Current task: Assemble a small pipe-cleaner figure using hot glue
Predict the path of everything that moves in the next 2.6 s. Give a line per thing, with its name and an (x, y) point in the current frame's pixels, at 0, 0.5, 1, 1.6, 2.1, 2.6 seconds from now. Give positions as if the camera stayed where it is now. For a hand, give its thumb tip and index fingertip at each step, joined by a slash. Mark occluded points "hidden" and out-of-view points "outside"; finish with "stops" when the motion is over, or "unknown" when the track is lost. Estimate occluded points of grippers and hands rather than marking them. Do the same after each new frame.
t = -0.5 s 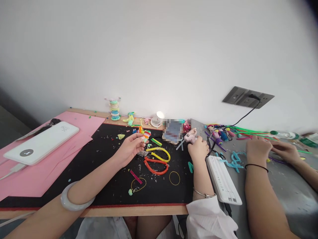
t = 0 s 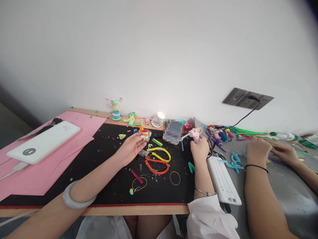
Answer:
pink hot glue gun: (195, 135) (176, 135) (166, 141) (165, 142) (165, 141) (190, 130)
right hand: (194, 141)/(200, 136) (169, 142)/(166, 135) (162, 147)/(159, 140) (161, 147)/(162, 147) (162, 147)/(162, 147) (187, 135)/(188, 133)

